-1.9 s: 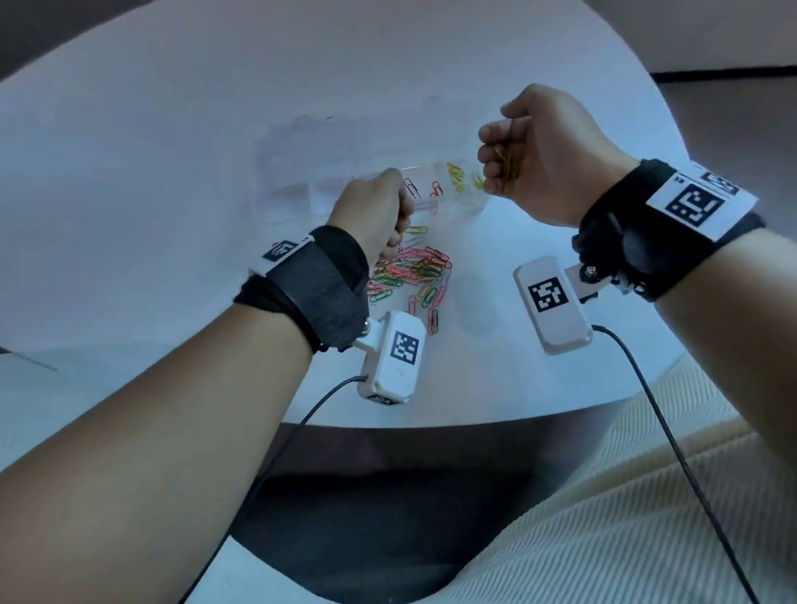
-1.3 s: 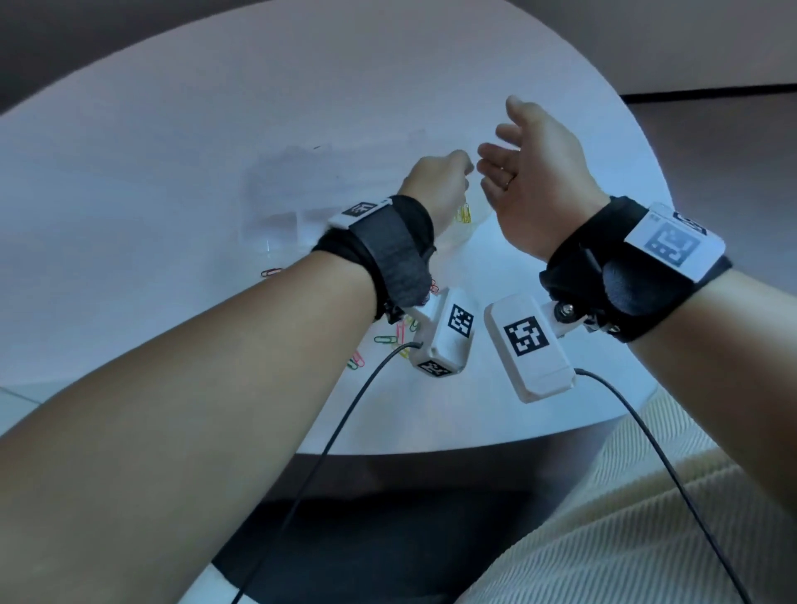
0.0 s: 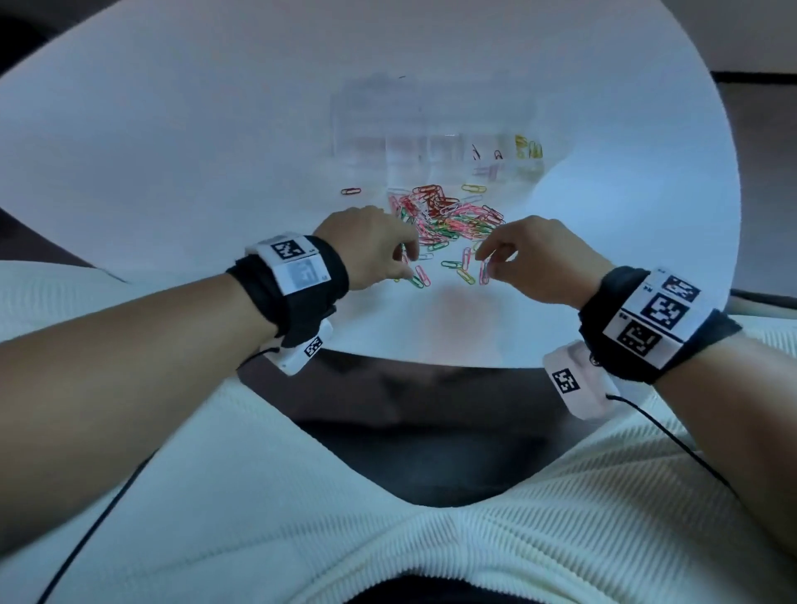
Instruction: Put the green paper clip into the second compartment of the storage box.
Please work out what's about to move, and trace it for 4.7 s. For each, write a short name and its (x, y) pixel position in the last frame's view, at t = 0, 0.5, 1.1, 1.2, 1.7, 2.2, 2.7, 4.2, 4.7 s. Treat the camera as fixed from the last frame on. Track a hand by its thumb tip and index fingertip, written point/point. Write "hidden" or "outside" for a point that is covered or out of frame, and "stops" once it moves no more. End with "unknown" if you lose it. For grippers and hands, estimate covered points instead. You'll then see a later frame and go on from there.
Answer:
green paper clip: hidden hidden hidden hidden hidden hidden hidden (406, 224) (388, 124)
left hand: (416, 269)/(413, 256) (419, 275)/(414, 268) (410, 262)/(410, 264) (408, 252)/(408, 252) (397, 235)/(403, 233) (408, 244)/(421, 232) (411, 244)/(407, 242) (391, 180)/(411, 214) (371, 120)/(396, 108)
right hand: (497, 259)/(478, 259) (479, 282)/(487, 262) (481, 279)/(485, 267) (478, 282)/(487, 264) (481, 274)/(478, 256) (497, 255)/(475, 249) (466, 247)/(455, 257) (494, 209)/(471, 213) (436, 123)/(419, 114)

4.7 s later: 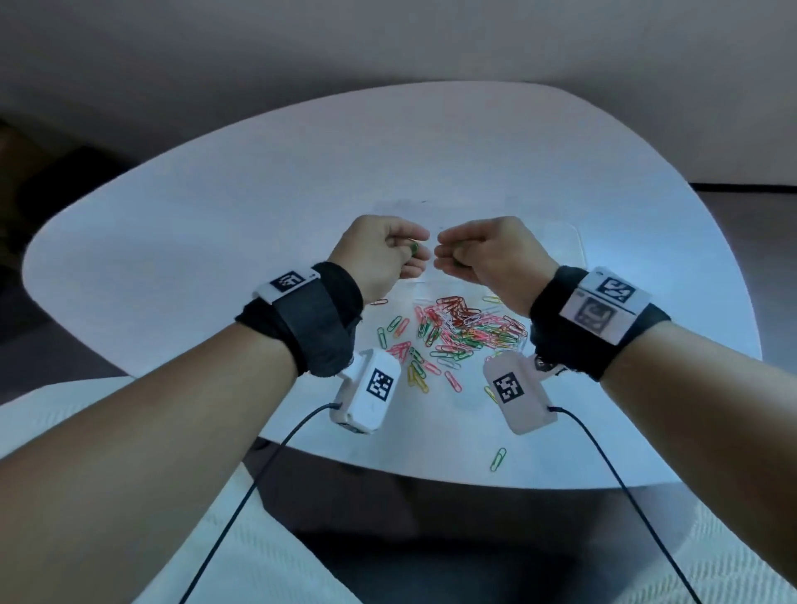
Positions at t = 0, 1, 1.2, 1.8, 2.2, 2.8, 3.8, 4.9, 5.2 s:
green paper clip: (413, 247) (420, 262) stops
left hand: (401, 249)/(423, 239) (381, 339)/(404, 337) (371, 358)/(380, 348) (380, 367)/(390, 363) (386, 365)/(392, 358) (390, 366)/(396, 366) (395, 374)/(389, 372) (388, 353)/(389, 347) (386, 355)/(391, 356)
right hand: (459, 251)/(443, 243) (479, 392)/(478, 380) (471, 391)/(474, 381) (451, 378)/(452, 369) (453, 387)/(456, 377) (475, 386)/(464, 389) (437, 360)/(454, 368) (494, 386)/(508, 393) (488, 380)/(503, 387)

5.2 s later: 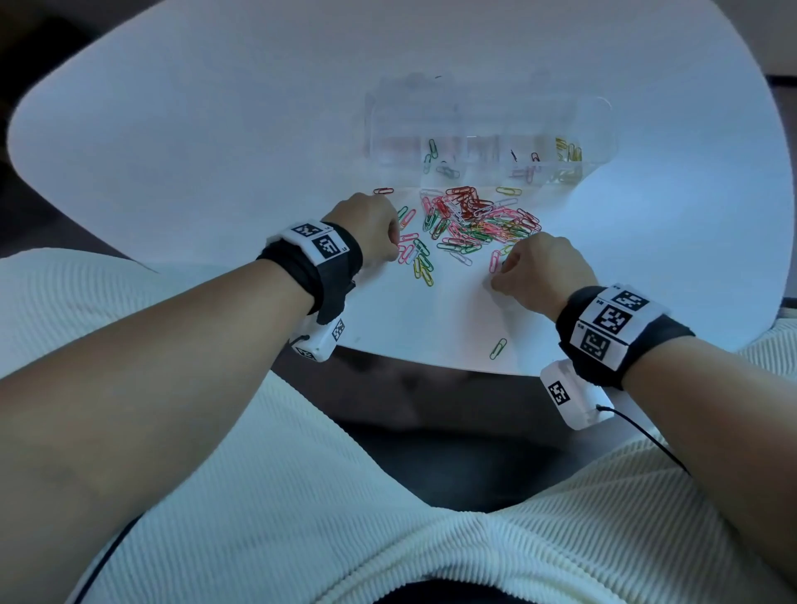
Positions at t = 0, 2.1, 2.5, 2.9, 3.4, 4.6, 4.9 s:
left hand: (392, 246)/(398, 247) (390, 116)/(409, 116) (417, 245)/(427, 245) (412, 242)/(417, 236) (406, 250)/(412, 246) (405, 263)/(407, 231) (408, 264)/(411, 239)
right hand: (497, 275)/(512, 282) (480, 118)/(478, 90) (535, 243)/(521, 249) (543, 254)/(536, 246) (536, 259)/(518, 258) (513, 276)/(526, 283) (516, 277)/(528, 285)

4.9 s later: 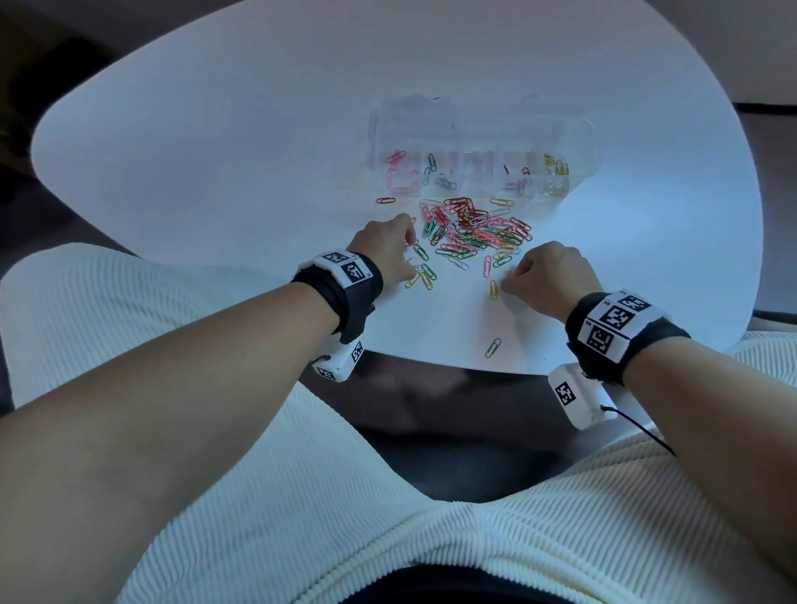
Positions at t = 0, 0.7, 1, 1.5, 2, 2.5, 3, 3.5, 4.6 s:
bunch of pink paper clips: hidden hidden hidden hidden hidden (409, 228) (416, 209) (426, 181) (406, 165)
left hand: (409, 267)/(412, 245) (421, 227)/(417, 226) (414, 236)/(417, 226) (405, 238)/(395, 250) (393, 201)/(399, 215) (416, 223)/(413, 220) (418, 207)/(413, 213) (441, 170)/(420, 183) (390, 130)/(400, 122)
right hand: (509, 280)/(521, 288) (485, 267)/(495, 267) (490, 266)/(491, 263) (480, 277)/(488, 273) (489, 262)/(497, 276) (485, 264)/(504, 255) (494, 243)/(475, 257) (507, 226)/(467, 196) (498, 111)/(468, 138)

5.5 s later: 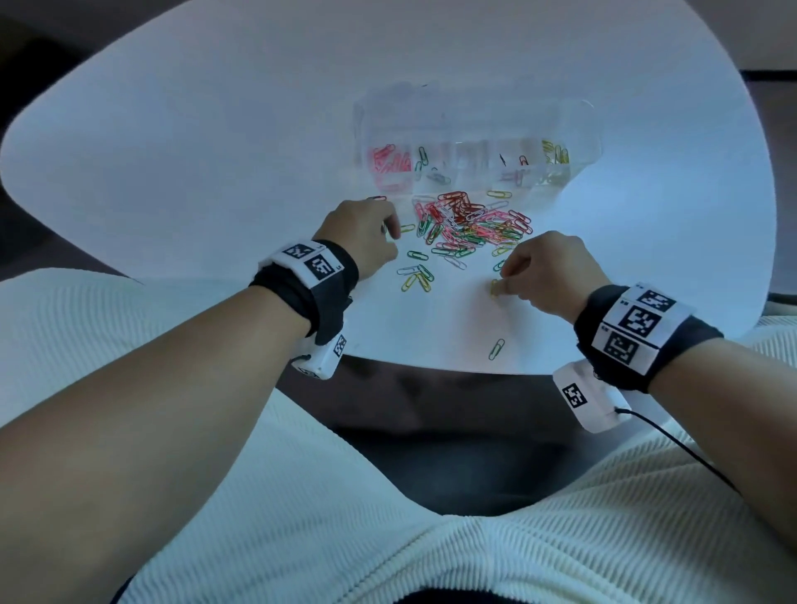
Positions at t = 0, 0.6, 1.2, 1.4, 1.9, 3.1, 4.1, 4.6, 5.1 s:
left hand: (386, 243)/(396, 237) (412, 281)/(417, 277) (429, 284)/(443, 275) (428, 259)/(437, 239) (412, 275)/(424, 278) (395, 203)/(391, 216) (409, 211)/(396, 225) (440, 192)/(412, 219) (452, 202)/(433, 223)
right hand: (494, 286)/(506, 281) (494, 287)/(493, 279) (561, 257)/(548, 255) (572, 240)/(560, 232) (501, 267)/(484, 266) (501, 265)/(509, 272) (516, 240)/(513, 241) (505, 242)/(507, 245) (532, 199)/(538, 203)

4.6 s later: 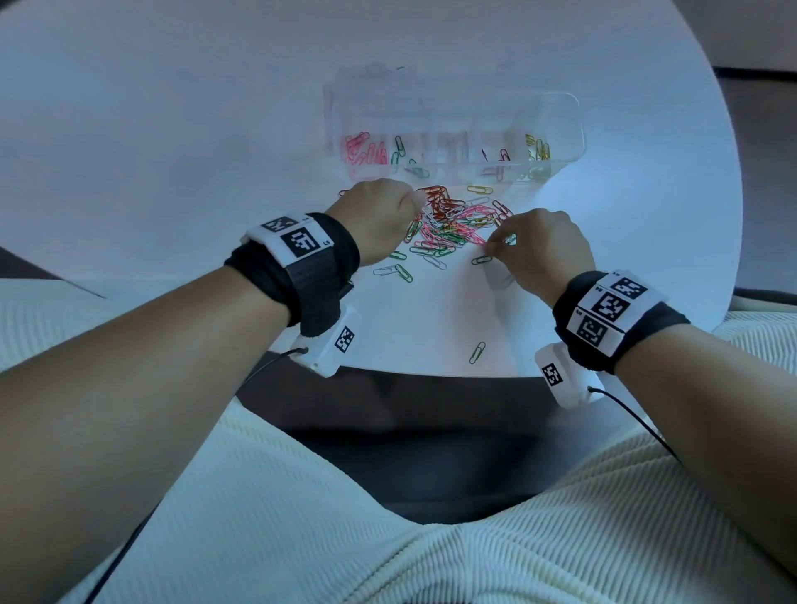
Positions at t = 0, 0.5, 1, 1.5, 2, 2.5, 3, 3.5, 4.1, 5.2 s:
bunch of yellow paper clips: hidden hidden (439, 167) (481, 159) (514, 152) (539, 147) stops
bunch of yellow paper clips: hidden (533, 204) (565, 171) (599, 136) (568, 144) (542, 150) stops
left hand: (421, 189)/(391, 219) (435, 201)/(414, 225) (491, 123)/(487, 159) (536, 177)/(523, 185) (565, 111)/(585, 99) (538, 160)/(560, 158) (393, 268)/(408, 267) (389, 270)/(388, 258) (409, 289)/(419, 278) (407, 242)/(421, 234)
right hand: (486, 241)/(488, 244) (518, 199)/(525, 204) (587, 174)/(626, 186) (618, 109)/(621, 104) (646, 76)/(623, 104) (615, 137)/(596, 147) (519, 242)/(514, 243) (522, 282)/(507, 267) (477, 339)/(476, 341) (489, 270)/(483, 265)

